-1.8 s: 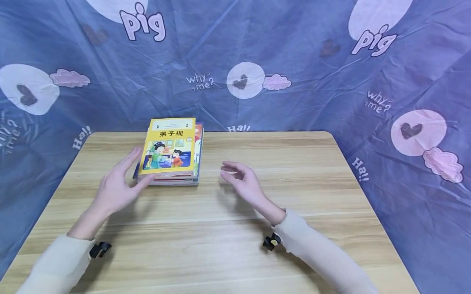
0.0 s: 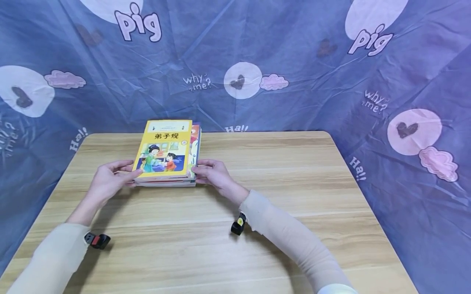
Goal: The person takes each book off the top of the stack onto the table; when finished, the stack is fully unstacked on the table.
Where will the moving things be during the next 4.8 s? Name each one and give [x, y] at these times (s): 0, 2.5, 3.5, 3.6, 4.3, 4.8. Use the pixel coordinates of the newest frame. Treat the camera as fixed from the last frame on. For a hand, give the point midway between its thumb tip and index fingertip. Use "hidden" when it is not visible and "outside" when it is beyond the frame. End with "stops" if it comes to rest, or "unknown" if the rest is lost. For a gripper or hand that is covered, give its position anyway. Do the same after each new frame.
yellow picture book: [163, 148] hidden [119, 154] stops

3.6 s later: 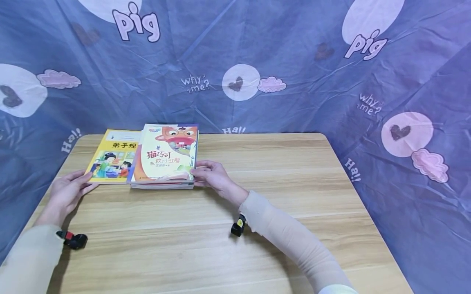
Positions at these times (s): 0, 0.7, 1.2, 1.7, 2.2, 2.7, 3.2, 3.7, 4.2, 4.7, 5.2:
cream book with orange cat: [166, 152] [166, 152] [166, 152] [166, 152] [167, 152] [168, 153] [180, 157] [202, 152] [229, 147] [226, 155] [223, 155]
left hand: [89, 171] [85, 172] [115, 162] [136, 163] stops
right hand: [194, 169] [194, 169] [194, 169] [194, 169] [195, 157] [196, 157] [206, 155] [230, 148] [253, 145] [249, 151] [246, 153]

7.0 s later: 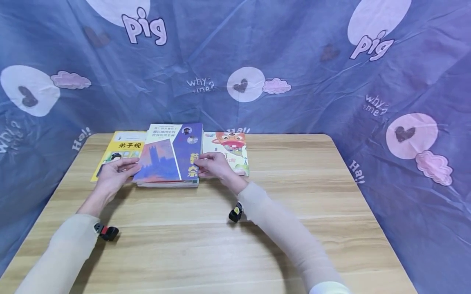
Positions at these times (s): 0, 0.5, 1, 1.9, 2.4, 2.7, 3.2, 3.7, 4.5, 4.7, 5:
purple Monet art book: [170, 153] [170, 154] [180, 156] [210, 160] [235, 159] [254, 155] [277, 156] [275, 155] stops
right hand: [198, 161] [198, 161] [209, 159] [241, 159] [266, 160] [286, 159] [308, 157] [306, 157] [300, 160] [302, 161] [292, 156]

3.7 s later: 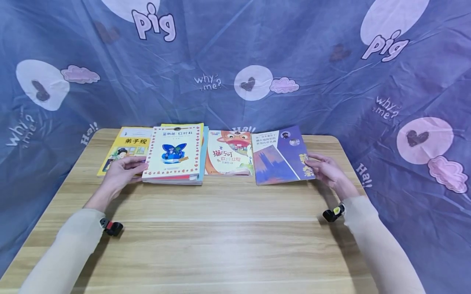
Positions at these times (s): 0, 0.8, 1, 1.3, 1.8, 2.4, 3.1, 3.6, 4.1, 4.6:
white book with blue butterfly: [173, 152] [173, 152] [173, 152] [173, 152] [173, 152] [173, 152] [178, 156] [184, 160] [198, 167] [214, 166]
right hand: [312, 159] [306, 162] [307, 162] [298, 157] [258, 156] [214, 156] [201, 159] [206, 159] [221, 160] [242, 161]

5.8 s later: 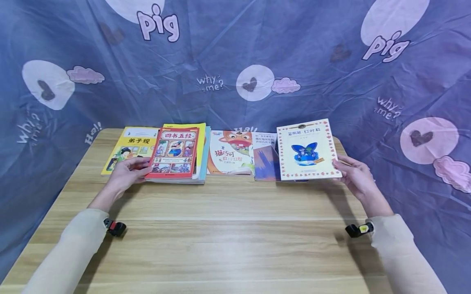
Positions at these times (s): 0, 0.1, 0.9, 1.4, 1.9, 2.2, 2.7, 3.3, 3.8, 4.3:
white book with blue butterfly: [308, 150] [313, 150] [328, 150] [329, 151] [326, 154] stops
right hand: [340, 161] [345, 160] [360, 158] [362, 156] unknown

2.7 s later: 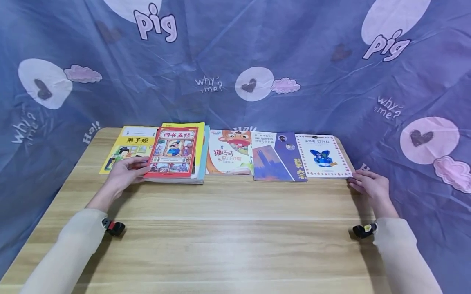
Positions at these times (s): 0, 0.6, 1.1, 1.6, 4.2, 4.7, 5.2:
red illustrated book: [172, 152] [172, 152] [172, 152] [172, 152] hidden [100, 211] [107, 212]
right hand: [361, 174] [336, 164] [272, 160] [228, 164] [207, 164] stops

